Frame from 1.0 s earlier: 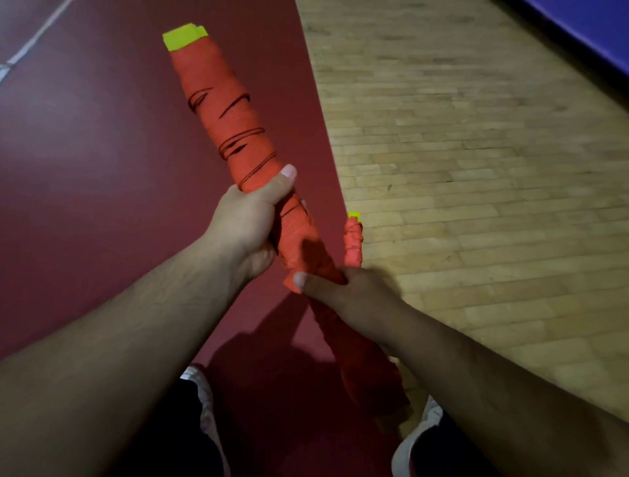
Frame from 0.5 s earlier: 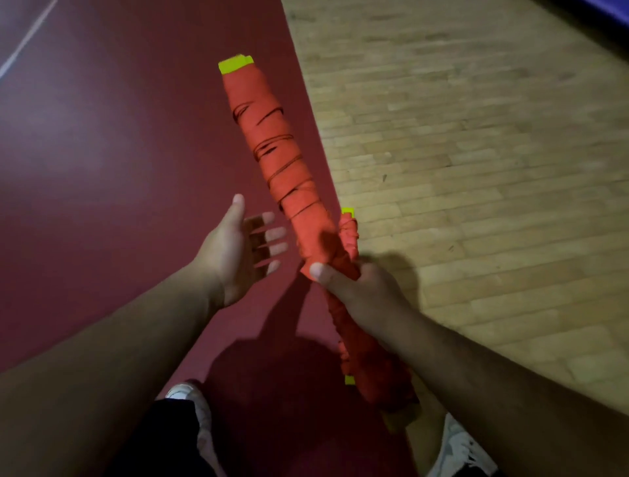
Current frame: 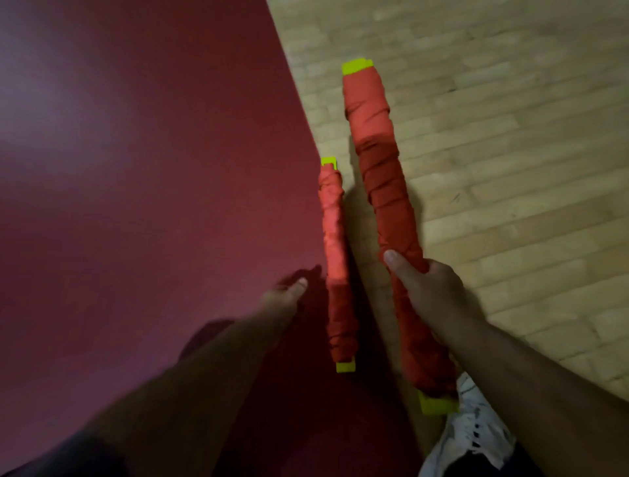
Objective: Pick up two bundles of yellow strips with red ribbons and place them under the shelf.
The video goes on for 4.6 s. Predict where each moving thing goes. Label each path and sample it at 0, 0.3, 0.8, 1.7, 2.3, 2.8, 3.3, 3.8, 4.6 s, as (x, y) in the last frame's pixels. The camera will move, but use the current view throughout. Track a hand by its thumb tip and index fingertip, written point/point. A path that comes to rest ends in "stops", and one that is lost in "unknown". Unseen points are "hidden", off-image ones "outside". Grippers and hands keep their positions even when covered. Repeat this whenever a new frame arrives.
thick red-wrapped bundle of yellow strips: (398, 236) (411, 267) (407, 272) hidden hidden hidden hidden hidden hidden
thin red-wrapped bundle of yellow strips: (336, 264) (350, 251) (362, 226) hidden hidden hidden hidden hidden hidden
left hand: (303, 278)/(304, 305) (358, 319)/(323, 319) (349, 303)/(342, 300) unknown
right hand: (384, 251)/(393, 271) (402, 271)/(404, 297) (399, 273)/(400, 300) unknown

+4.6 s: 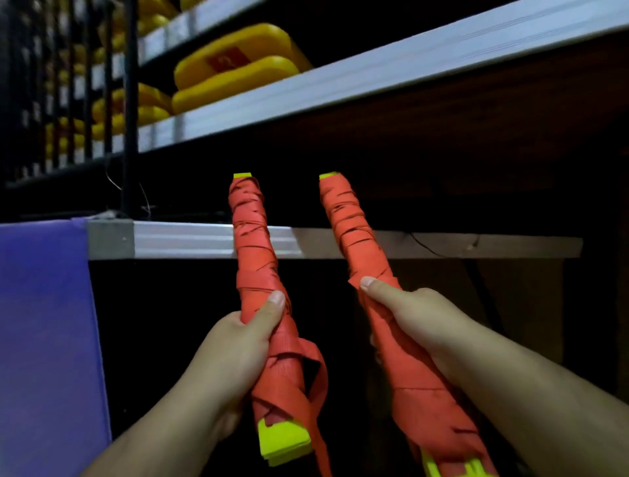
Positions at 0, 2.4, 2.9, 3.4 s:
thick red-wrapped bundle of yellow strips: (374, 280) hidden hidden (349, 222)
thin red-wrapped bundle of yellow strips: (261, 285) (309, 216) (311, 219) (313, 221)
left hand: (284, 294)/(288, 332) (305, 212)/(303, 218) unknown

